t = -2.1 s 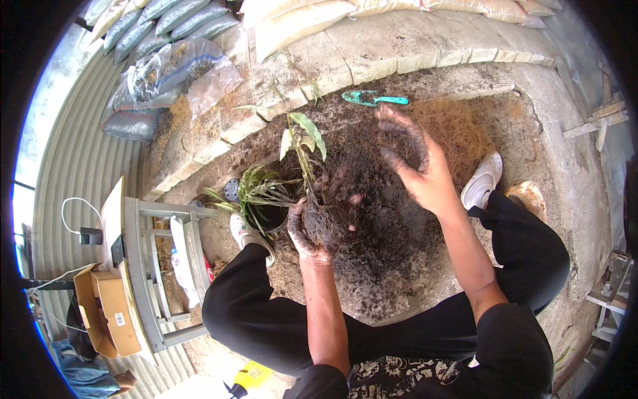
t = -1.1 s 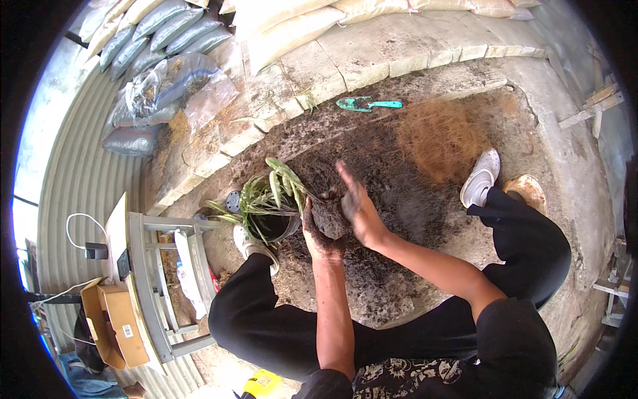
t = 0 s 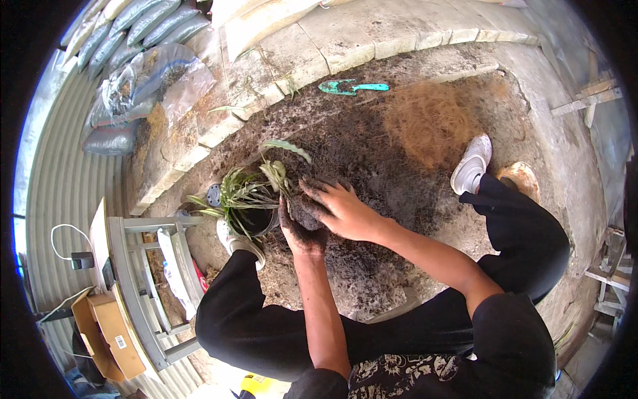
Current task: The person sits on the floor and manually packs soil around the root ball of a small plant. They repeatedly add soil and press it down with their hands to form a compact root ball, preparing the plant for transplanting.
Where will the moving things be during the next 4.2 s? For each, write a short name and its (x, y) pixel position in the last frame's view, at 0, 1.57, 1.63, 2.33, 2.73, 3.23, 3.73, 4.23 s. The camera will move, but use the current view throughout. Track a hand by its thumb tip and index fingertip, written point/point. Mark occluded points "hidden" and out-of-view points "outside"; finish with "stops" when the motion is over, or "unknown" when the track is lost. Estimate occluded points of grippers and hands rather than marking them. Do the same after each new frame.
small leafy plant with soil root ball: (305, 210) (302, 208) (302, 208) (296, 211) (299, 214) (297, 216) (311, 213) (324, 216)
left hand: (285, 200)/(298, 180) (272, 202)/(289, 185) (273, 202)/(290, 184) (264, 205)/(284, 186) (269, 204)/(287, 183) (262, 212)/(285, 182) (275, 202)/(298, 173) (298, 194)/(312, 176)
right hand: (316, 214)/(302, 184) (339, 196)/(325, 179) (327, 202)/(319, 177) (334, 183)/(330, 149) (322, 219)/(312, 208) (345, 164)/(336, 150) (328, 186)/(328, 181) (330, 197)/(324, 181)

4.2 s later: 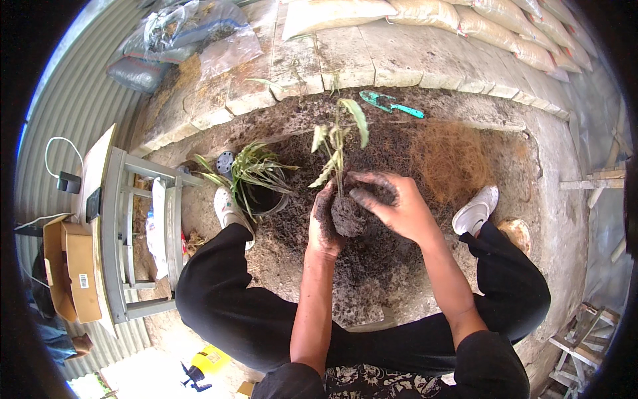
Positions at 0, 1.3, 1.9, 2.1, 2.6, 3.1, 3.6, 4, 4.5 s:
small leafy plant with soil root ball: (348, 213) (339, 206) (352, 190) (337, 198) (324, 203) (349, 212) (355, 202) (309, 198) (308, 202)
left hand: (328, 184)/(346, 172) (318, 189)/(332, 178) (306, 179)/(330, 164) (307, 182)/(326, 168) (299, 186)/(322, 180) (337, 196)/(349, 191) (330, 182)/(351, 172) (288, 185)/(303, 176) (286, 189)/(300, 182)
right hand: (362, 197)/(360, 180) (340, 210)/(341, 179) (340, 210)/(356, 169) (329, 222)/(344, 173) (376, 171)/(378, 147) (348, 219)/(343, 206) (362, 205)/(353, 179) (382, 199)/(385, 187) (362, 268)/(360, 251)

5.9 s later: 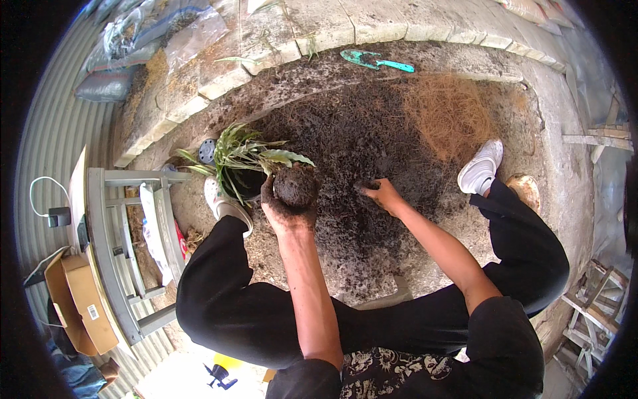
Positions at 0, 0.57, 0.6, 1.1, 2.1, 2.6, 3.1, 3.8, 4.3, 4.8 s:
right hand: (363, 190)/(371, 182) (377, 196)/(386, 191) (377, 194)/(387, 190) (367, 197)/(373, 198) (364, 188)/(367, 167) (336, 208)/(344, 189) (360, 216)/(362, 204) (350, 231)/(354, 208) (368, 239)/(362, 228) (351, 191)/(342, 187)

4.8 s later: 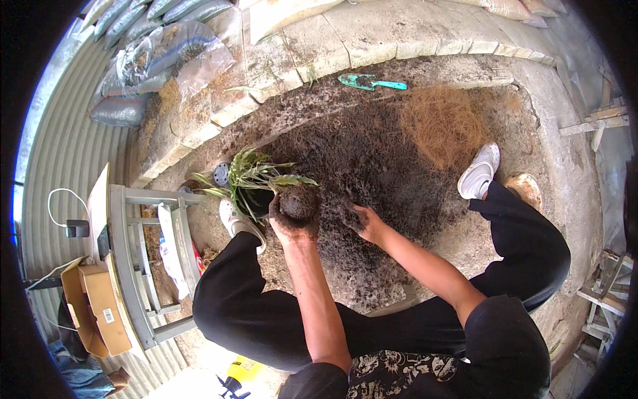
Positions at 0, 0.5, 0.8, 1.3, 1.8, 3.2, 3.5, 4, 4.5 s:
small leafy plant with soil root ball: (298, 201) (299, 200) (301, 199) (323, 197) (333, 198) (357, 189) (358, 183) (348, 193) (354, 193)
left hand: (278, 193)/(289, 180) (275, 192)/(286, 180) (272, 190)/(288, 176) (298, 178)/(315, 164) (314, 176)/(328, 162) (341, 181)/(356, 180) (339, 177)/(354, 172) (326, 178)/(340, 164) (339, 181)/(351, 173)
right hand: (358, 205)/(350, 201) (350, 187)/(339, 178) (352, 176)/(339, 165) (331, 188)/(321, 167) (353, 197)/(337, 155) (363, 177)/(354, 181) (367, 174)/(356, 176) (366, 169)/(359, 163) (359, 178)/(349, 174)

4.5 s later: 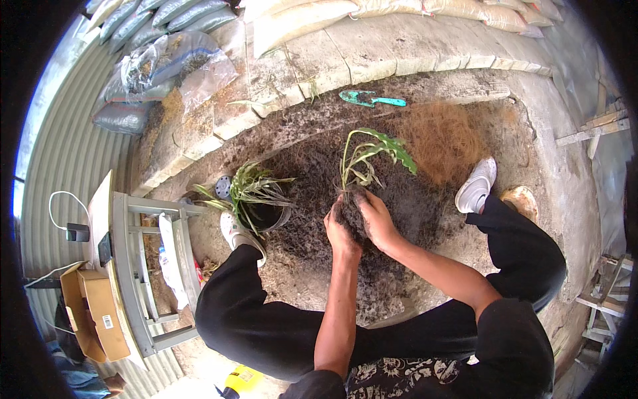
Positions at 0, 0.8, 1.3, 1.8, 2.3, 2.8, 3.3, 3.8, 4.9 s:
small leafy plant with soil root ball: (352, 209) (358, 204) (334, 208) (353, 210) (348, 210) (342, 213) (343, 214) (323, 214) (321, 215)
left hand: (337, 198)/(349, 191) (319, 191)/(330, 178) (312, 196)/(328, 180) (332, 201)/(344, 191) (319, 192)/(340, 182) (319, 197)/(334, 184) (323, 199)/(336, 190) (303, 202)/(313, 193) (299, 206)/(307, 197)
right hand: (357, 195)/(347, 191) (367, 186)/(357, 187) (348, 199)/(346, 184) (364, 195)/(353, 187) (360, 188)/(341, 192) (353, 205)/(349, 181) (348, 209)/(345, 185) (362, 224)/(360, 221) (369, 240)/(367, 234)

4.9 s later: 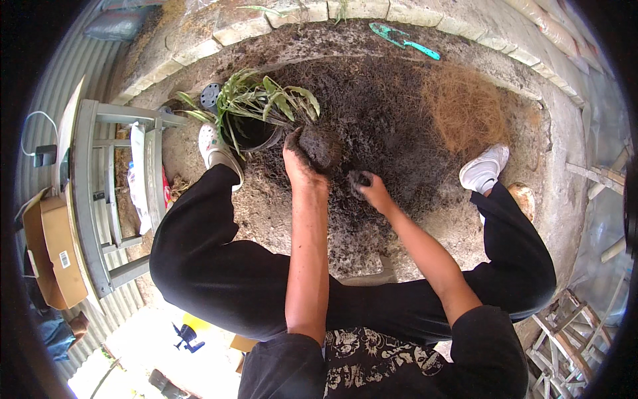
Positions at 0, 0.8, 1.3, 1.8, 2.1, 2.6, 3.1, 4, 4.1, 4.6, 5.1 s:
small leafy plant with soil root ball: (319, 146) (312, 145) (308, 145) (308, 146) (305, 148) (309, 147) (310, 147) (308, 146) (303, 146) (301, 148) (307, 145)
right hand: (357, 185)/(356, 178) (363, 176)/(370, 167) (375, 175)/(382, 168) (361, 163)/(363, 150) (359, 176)/(368, 157) (352, 206)/(344, 189) (372, 175)/(377, 158) (368, 169)/(362, 168) (371, 164)/(361, 163) (369, 164)/(370, 161) (366, 142)/(356, 137)

